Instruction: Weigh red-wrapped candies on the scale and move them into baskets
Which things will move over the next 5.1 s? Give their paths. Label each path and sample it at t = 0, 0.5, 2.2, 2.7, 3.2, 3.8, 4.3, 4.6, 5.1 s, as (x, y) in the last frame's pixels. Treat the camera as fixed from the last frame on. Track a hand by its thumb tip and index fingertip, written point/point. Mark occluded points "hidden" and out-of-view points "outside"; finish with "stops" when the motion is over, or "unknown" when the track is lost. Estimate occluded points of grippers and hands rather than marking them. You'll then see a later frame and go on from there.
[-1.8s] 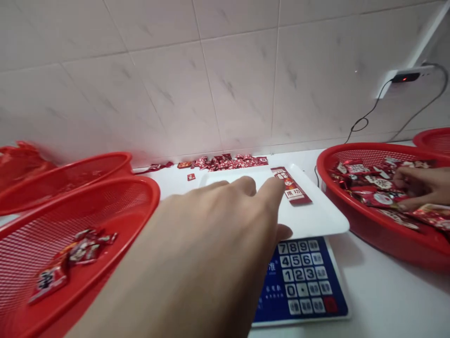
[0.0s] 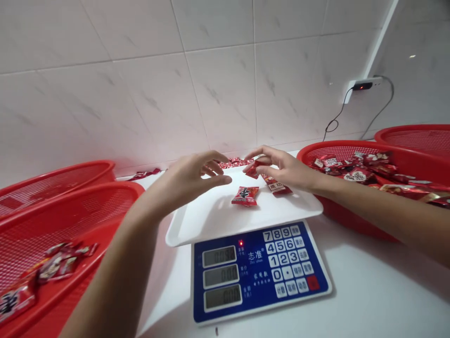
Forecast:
small red wrapped candy: (253, 170) (259, 189) stops
red patterned packet with gold edges: hidden hidden hidden hidden (323, 161) (235, 160) (237, 161) (244, 161) (242, 168)
left hand: (233, 179)/(228, 168) (226, 185)/(220, 177) unknown
right hand: (253, 169)/(246, 162) (253, 182)/(250, 170) (346, 168)/(342, 167) (369, 190)/(364, 172) (332, 154)/(321, 171) (238, 155)/(242, 165) (254, 159)/(246, 165) (249, 159)/(245, 147) (247, 166)/(245, 144)

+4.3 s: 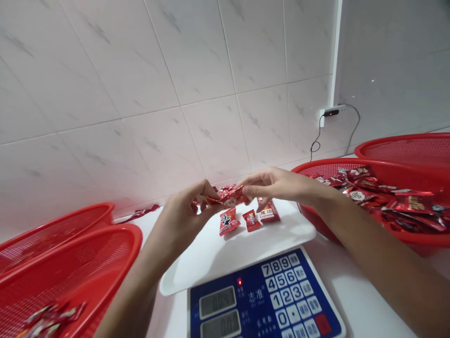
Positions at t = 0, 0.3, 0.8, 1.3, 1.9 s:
red patterned packet with gold edges: (226, 196) (233, 195) (231, 202) (224, 193) (220, 183)
left hand: (220, 202)/(217, 207) (210, 193)/(220, 191) (232, 200)/(222, 216) (222, 194)/(218, 203) (227, 202)/(224, 192)
right hand: (239, 194)/(235, 198) (237, 193)/(234, 181) (236, 200)/(233, 179) (226, 200)/(236, 205) (223, 185)/(229, 191)

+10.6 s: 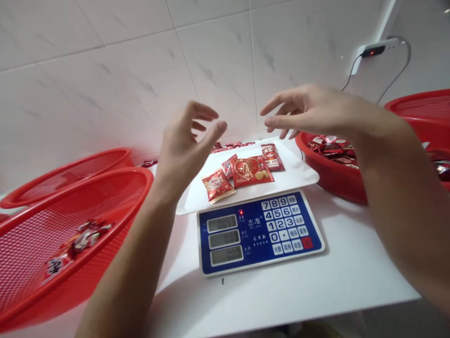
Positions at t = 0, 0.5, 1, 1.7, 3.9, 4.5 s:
red triangular candy with black lettering: (229, 167) (229, 167) (228, 169) (211, 101) hidden hidden
large red packet with gold heart: (252, 171) (252, 171) (252, 171) (252, 171) (257, 180) (256, 172)
left hand: (228, 126)/(220, 121) (225, 120)/(221, 121) (235, 158)/(229, 151) (225, 109)/(204, 81) unknown
right hand: (257, 130)/(258, 121) (260, 138)/(258, 127) (257, 137)/(258, 130) (240, 134)/(238, 132) (256, 175)/(244, 175) (280, 126)/(275, 130)

